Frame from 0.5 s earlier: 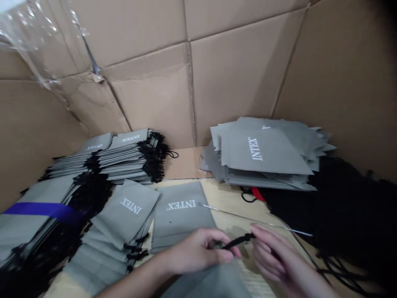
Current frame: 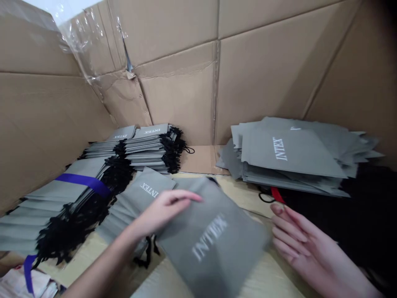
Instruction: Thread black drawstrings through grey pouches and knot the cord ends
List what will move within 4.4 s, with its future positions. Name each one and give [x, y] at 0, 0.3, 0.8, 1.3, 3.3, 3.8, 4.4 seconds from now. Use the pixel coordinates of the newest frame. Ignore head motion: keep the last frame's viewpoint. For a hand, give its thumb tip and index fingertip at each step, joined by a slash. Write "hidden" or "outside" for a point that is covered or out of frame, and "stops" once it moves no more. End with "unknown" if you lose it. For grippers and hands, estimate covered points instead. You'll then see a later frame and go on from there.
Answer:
grey INTEX pouch with drawstring: [211, 238] [141, 184] [152, 189] [148, 179] [148, 187] stops
long metal threading needle: [276, 221] [277, 223] [266, 218] [288, 218] hidden [214, 216] [217, 217]
black drawstring cord: hidden hidden hidden [266, 201] [188, 256] [204, 277] [208, 277]
left hand: [189, 201]/[199, 202] [127, 198]/[123, 190] [135, 208]/[134, 205] [160, 199]/[160, 196] [172, 185]/[173, 186] [184, 201]/[188, 209] [187, 206]/[193, 210]

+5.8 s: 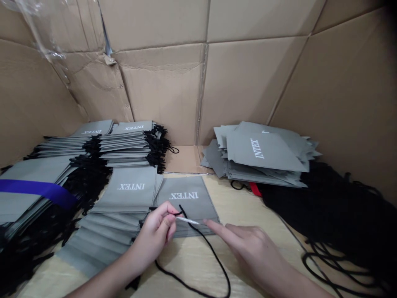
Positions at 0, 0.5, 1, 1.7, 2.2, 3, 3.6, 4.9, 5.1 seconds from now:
long metal threading needle: [207, 225] [206, 229] [202, 235] [252, 262] [336, 204] [271, 208] [280, 221] [283, 231] [286, 234]
black drawstring cord: [210, 296] [213, 297] [209, 293] [192, 224] [240, 199] [219, 215] [215, 211] [220, 204] [221, 205]
left hand: [176, 211]/[177, 219] [178, 209]/[175, 217] [174, 200]/[171, 213] [226, 234]/[219, 247] [205, 200]/[206, 198] [217, 225]/[215, 224] [204, 225]/[216, 222] [216, 228]/[219, 226] [220, 230]/[223, 227]
right hand: [233, 238]/[203, 221] [227, 239]/[203, 226] [223, 243]/[199, 232] [207, 293]/[202, 258] [293, 182]/[285, 175] [244, 222]/[237, 224] [249, 227]/[226, 218] [249, 235]/[226, 220] [248, 238]/[226, 222]

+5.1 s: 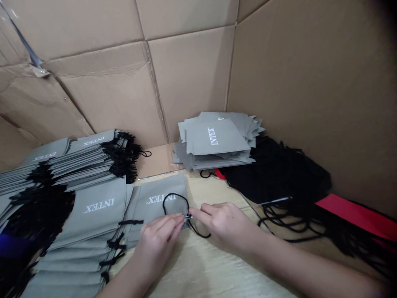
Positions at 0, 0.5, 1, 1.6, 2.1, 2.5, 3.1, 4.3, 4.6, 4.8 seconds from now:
long metal threading needle: [239, 208] [242, 221] [240, 223] [247, 230] [239, 219] [245, 237] [246, 221] [237, 230] [208, 208] [203, 219]
black drawstring cord: [184, 199] [190, 225] [187, 225] [189, 233] [189, 244] [188, 231] [186, 231] [185, 199] [183, 204] [180, 197]
grey INTEX pouch: [160, 203] [163, 206] [163, 209] [165, 214] [162, 224] [157, 223] [158, 220] [157, 217] [152, 215] [156, 218]
left hand: [181, 223]/[185, 220] [178, 221]/[180, 224] [176, 220]/[182, 219] [172, 237]/[177, 239] [175, 237]/[175, 253] [174, 235]/[178, 236] [169, 237]/[173, 245] [172, 233]/[176, 240] [155, 216]/[159, 223] [170, 228]/[173, 233]
right hand: [211, 222]/[191, 213] [198, 221]/[195, 223] [195, 220]/[190, 221] [197, 233]/[197, 240] [197, 242]/[187, 240] [191, 230]/[189, 238] [196, 233]/[198, 240] [188, 233]/[191, 238] [196, 211]/[197, 207] [191, 224]/[198, 231]

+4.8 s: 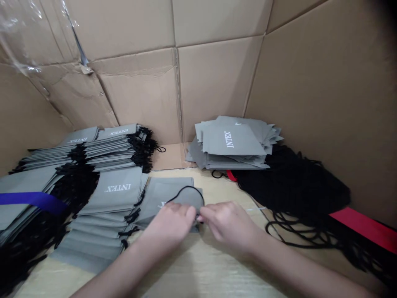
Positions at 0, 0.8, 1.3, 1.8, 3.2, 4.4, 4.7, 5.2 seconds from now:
long metal threading needle: [214, 211] [207, 191] [206, 195] [205, 195] [206, 196] [206, 194] [214, 183] [227, 173]
black drawstring cord: [194, 189] [222, 205] [219, 196] [220, 206] [222, 211] [219, 203] [158, 177] [165, 162]
grey INTEX pouch: [169, 205] [182, 189] [184, 198] [186, 200] [186, 204] [186, 199] [194, 181] [204, 176]
left hand: [183, 214]/[184, 219] [158, 185]/[160, 183] [153, 188]/[154, 188] [148, 191]/[153, 192] [151, 194]/[151, 193] [149, 198]/[156, 195] [160, 199]/[157, 207] [162, 169]/[165, 164]
right hand: [203, 213]/[208, 221] [221, 191]/[214, 193] [209, 195]/[213, 203] [207, 195]/[217, 205] [207, 194]/[217, 204] [208, 196]/[216, 203] [218, 183]/[222, 190] [235, 174]/[239, 182]

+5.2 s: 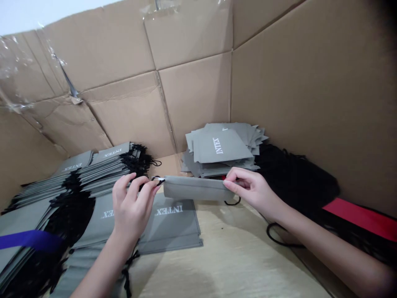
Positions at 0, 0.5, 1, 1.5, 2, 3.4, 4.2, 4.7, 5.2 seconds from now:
long metal threading needle: [217, 181] [244, 146] [253, 148] [241, 161] [224, 179] [208, 206] [208, 201] [216, 204] [213, 206]
black drawstring cord: [156, 180] [184, 142] [203, 131] [194, 149] [176, 186] [158, 226] [159, 222] [244, 216] [226, 222]
grey INTEX pouch: [195, 189] [220, 156] [223, 157] [217, 168] [207, 187] [192, 217] [194, 216] [192, 221] [172, 226]
black drawstring cord: hidden hidden [231, 196] [197, 205] [135, 213] [126, 220] stops
left hand: [154, 188]/[156, 182] [215, 201]/[213, 203] [222, 204]/[220, 209] [159, 215]/[149, 234] [114, 215]/[119, 199] [149, 225]/[150, 224] [124, 205]/[121, 200] [170, 228]/[159, 234] [145, 234]/[136, 245]
right hand: [224, 182]/[230, 188] [261, 152]/[264, 159] [266, 153]/[268, 161] [249, 163]/[253, 170] [230, 180]/[236, 186] [213, 201]/[223, 209] [210, 200]/[217, 208] [217, 184]/[212, 186] [227, 184]/[225, 189]

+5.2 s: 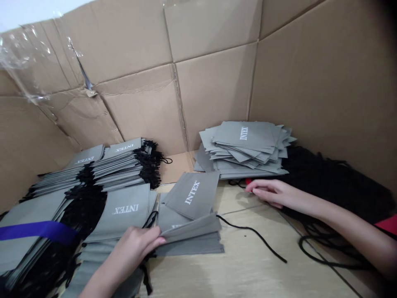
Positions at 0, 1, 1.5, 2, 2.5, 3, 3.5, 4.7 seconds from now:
long metal threading needle: [236, 212] [241, 234] [243, 231] [261, 183] [250, 212] [250, 217] [256, 214] [265, 203]
black drawstring cord: [253, 231] [264, 235] [241, 240] [235, 226] [216, 227] [223, 229] [216, 220] [243, 228]
grey INTEX pouch: [189, 229] [197, 244] [195, 240] [181, 222] [185, 231] [185, 232] [184, 232] [187, 217]
grey INTEX pouch: [193, 194] [248, 132] stops
left hand: [161, 236]/[152, 247] [169, 249]/[158, 257] [166, 239]/[155, 253] [154, 228]/[147, 240] [158, 236]/[149, 248] [155, 233]/[148, 246] [154, 235]/[147, 247] [194, 237]/[201, 238]
right hand: [253, 189]/[248, 193] [254, 130]/[256, 123] [235, 228]/[241, 238] [248, 189]/[247, 194] [215, 223]/[211, 227] [216, 237]/[209, 220] [226, 217]/[224, 221] [243, 211]/[243, 219]

